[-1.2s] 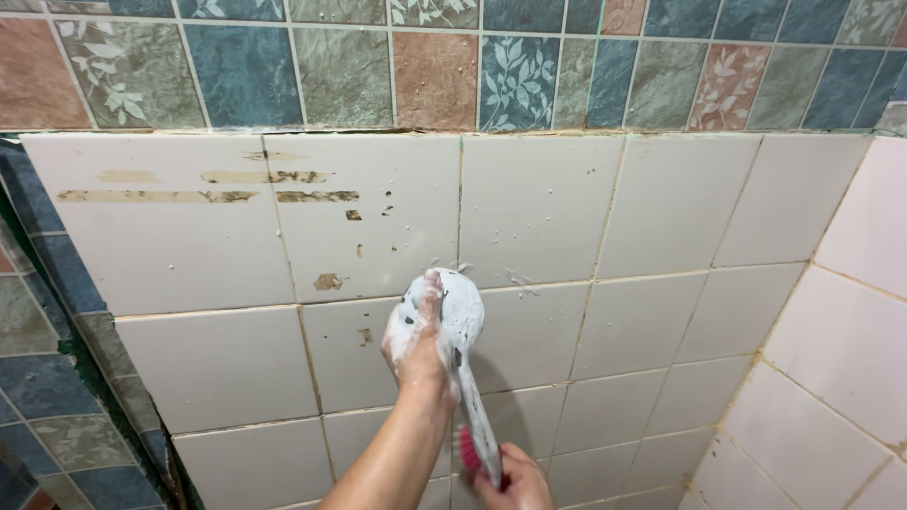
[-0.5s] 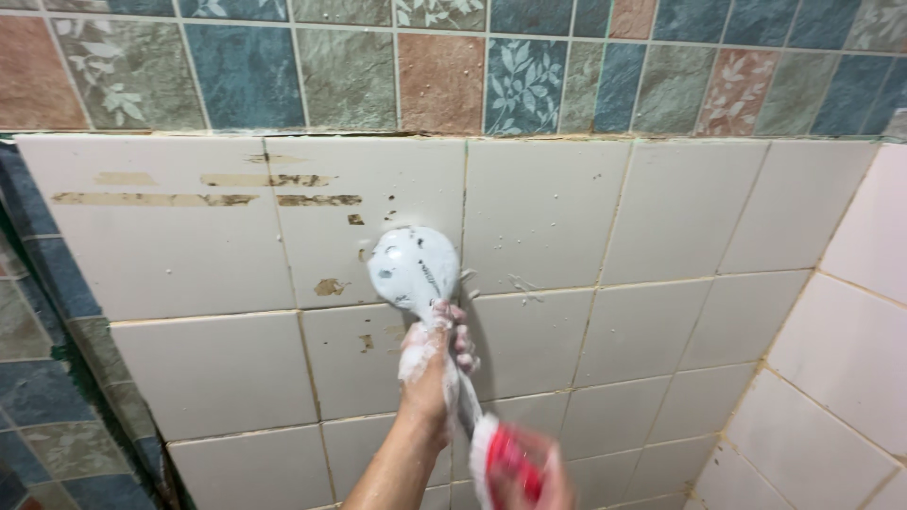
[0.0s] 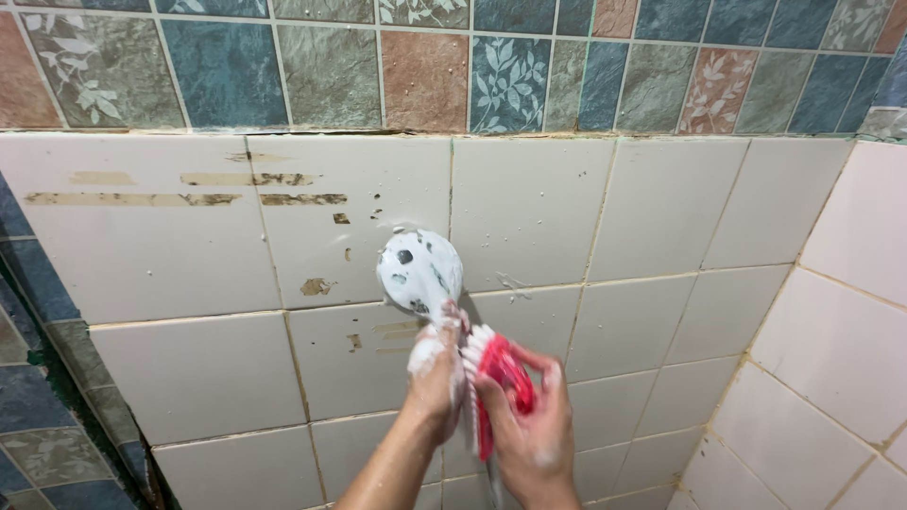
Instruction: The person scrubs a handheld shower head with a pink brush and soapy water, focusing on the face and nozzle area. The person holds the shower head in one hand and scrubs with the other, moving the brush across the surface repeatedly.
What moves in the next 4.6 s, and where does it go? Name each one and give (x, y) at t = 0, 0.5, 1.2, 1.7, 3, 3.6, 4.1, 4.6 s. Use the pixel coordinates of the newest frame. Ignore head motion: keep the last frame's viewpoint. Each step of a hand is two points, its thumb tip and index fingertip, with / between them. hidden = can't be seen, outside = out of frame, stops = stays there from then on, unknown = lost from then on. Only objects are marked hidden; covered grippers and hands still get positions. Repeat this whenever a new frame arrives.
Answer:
soapy handheld shower head: (424, 283) (434, 281) (436, 248) (434, 207) (428, 186) (442, 199) (433, 234) (449, 241)
pink scrub brush: (495, 382) (486, 356) (489, 352) (483, 273) (462, 238) (441, 108) (398, 161) (425, 172)
left hand: (446, 305)/(469, 319) (443, 312)/(472, 311) (440, 281)/(485, 292) (437, 236)/(475, 248) (417, 207)/(449, 249) (469, 235)/(482, 252) (470, 252)/(452, 233) (482, 269)/(486, 260)
right hand: (491, 395)/(509, 369) (479, 366)/(499, 341) (479, 369)/(497, 339) (476, 283)/(492, 258) (451, 261)/(474, 241) (413, 142)/(433, 118) (387, 191)/(406, 170) (414, 212)/(424, 175)

